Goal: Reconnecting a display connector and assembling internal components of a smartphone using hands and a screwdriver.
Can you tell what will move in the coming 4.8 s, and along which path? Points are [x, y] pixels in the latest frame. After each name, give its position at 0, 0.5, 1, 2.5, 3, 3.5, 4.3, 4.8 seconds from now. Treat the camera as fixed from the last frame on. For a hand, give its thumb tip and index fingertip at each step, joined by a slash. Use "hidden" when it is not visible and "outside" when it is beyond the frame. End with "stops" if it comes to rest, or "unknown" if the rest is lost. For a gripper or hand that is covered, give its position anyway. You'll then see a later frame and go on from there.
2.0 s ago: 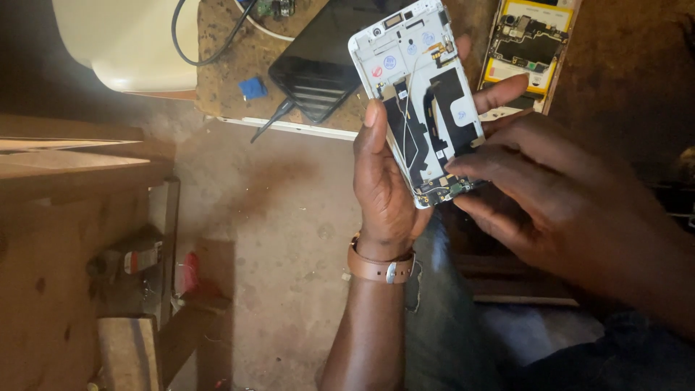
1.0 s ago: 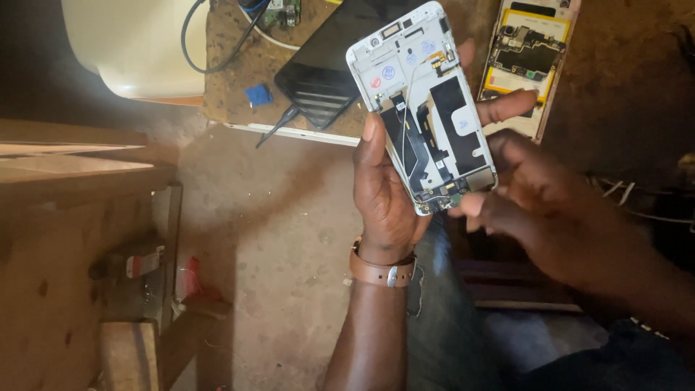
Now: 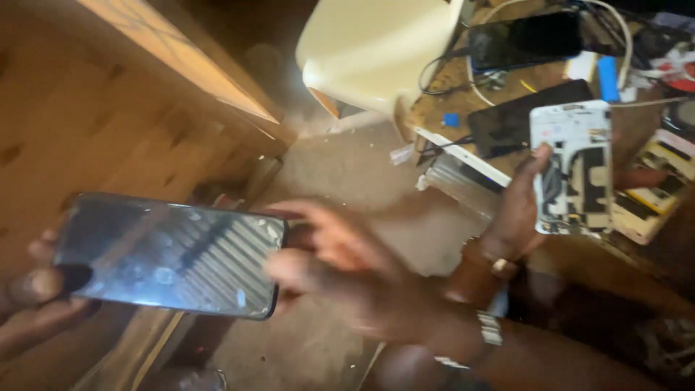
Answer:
white phone display frame: [572, 168] [602, 192] outside outside stops
black smartphone: [172, 255] [284, 283] outside [458, 358] [433, 344] [415, 332] outside outside
left hand: [55, 279]/[79, 254] [577, 172]/[650, 162] outside unknown
right hand: [284, 265]/[261, 217] outside/[436, 355] outside outside outside outside outside outside

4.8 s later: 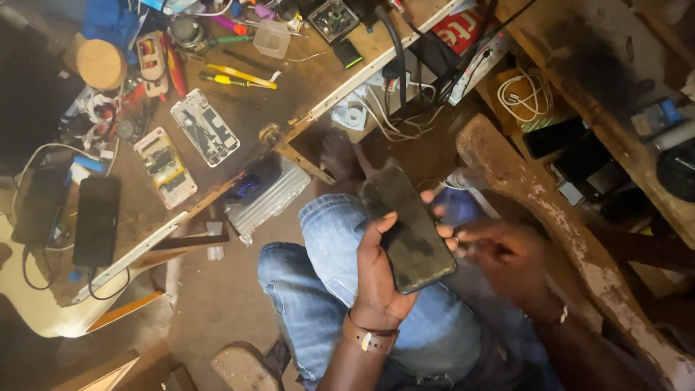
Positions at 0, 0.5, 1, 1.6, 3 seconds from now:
black smartphone: [407, 229] [388, 158] [385, 166] [365, 159] [371, 79]
black charging cable: [460, 243] [437, 209] [423, 208] [433, 207] hidden
left hand: [393, 217]/[431, 198] [352, 143]/[404, 129] [347, 149]/[400, 140] [365, 143]/[375, 124] [375, 123]/[325, 90]
right hand: [473, 244]/[468, 235] [433, 216]/[437, 201] [415, 214]/[421, 203] [419, 203]/[423, 197] [401, 125]/[388, 49]

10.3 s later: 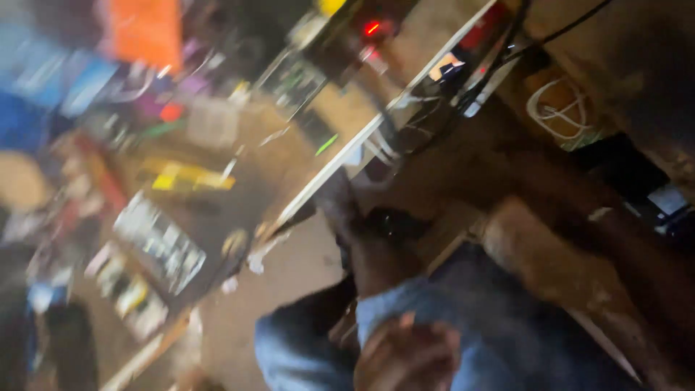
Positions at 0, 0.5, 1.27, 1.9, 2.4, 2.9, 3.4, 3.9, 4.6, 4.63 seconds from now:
white phone display frame: [160, 242] [160, 242] [160, 242] [199, 223] [187, 250] [151, 303] [127, 317] [132, 316] [136, 314] [138, 312]
left hand: [431, 379]/[447, 363] [317, 265]/[321, 243] [102, 358]/[127, 341] [133, 344]/[162, 288] [121, 309]/[141, 248] [109, 369]/[134, 287] [91, 386]/[101, 315] [98, 383]/[103, 314] [103, 375]/[102, 322] [102, 376]/[101, 319]
right hand: [513, 166]/[507, 145] [413, 219]/[405, 158] [200, 248]/[225, 193] [191, 277]/[245, 232] [189, 315]/[206, 248] [172, 312]/[186, 302] [156, 329]/[164, 332] [164, 356]/[166, 329] [133, 363]/[134, 316] [137, 363]/[134, 312]

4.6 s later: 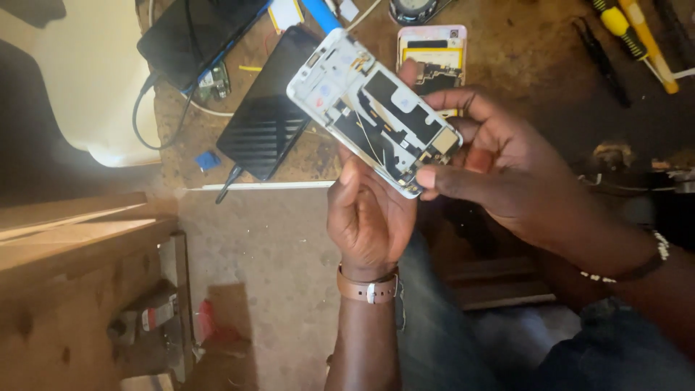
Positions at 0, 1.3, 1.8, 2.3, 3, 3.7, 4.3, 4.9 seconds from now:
white phone display frame: [375, 113] [472, 192] [491, 234] [467, 220] [454, 224] [445, 224] [457, 220] [454, 227]
left hand: [353, 161]/[333, 84] [460, 164]/[463, 132] [473, 200]/[472, 176] [466, 204]/[456, 187] [462, 214]/[454, 196] [454, 215]/[445, 198] [452, 224]/[444, 204] [448, 235]/[439, 214]
right hand: [422, 180]/[422, 114] [476, 133]/[448, 118] [501, 184]/[481, 164] [492, 205]/[484, 178] [484, 215]/[474, 212] [469, 213]/[471, 202] [478, 227]/[460, 195] [478, 227]/[455, 212]

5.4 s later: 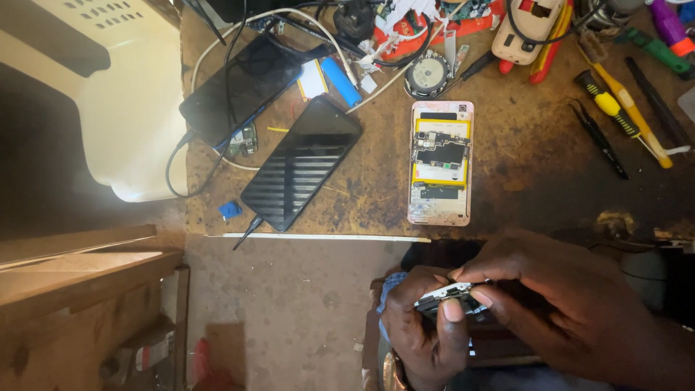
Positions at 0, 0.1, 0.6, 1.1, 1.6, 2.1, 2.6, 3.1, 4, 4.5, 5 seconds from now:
white phone display frame: [454, 302] [453, 302] [456, 302] [460, 300] [461, 299] [459, 293] [454, 290] [460, 300] [492, 317] [484, 313] [410, 287]
left hand: [452, 306]/[440, 283] [453, 305]/[440, 283] [452, 306]/[438, 284] [456, 308]/[448, 282] [455, 303]/[450, 279] [452, 293]/[444, 278] [438, 263]/[439, 258] [458, 257]/[450, 235] [492, 269]/[490, 225] [483, 269]/[492, 244] [384, 248]/[392, 226]
right hand: [483, 297]/[463, 282] [480, 298]/[455, 280] [481, 300]/[458, 282] [480, 300]/[464, 282] [475, 292]/[465, 281] [475, 284]/[468, 269] [455, 262]/[449, 249] [462, 243]/[453, 239] [492, 253]/[487, 251] [487, 250]/[499, 228] outside

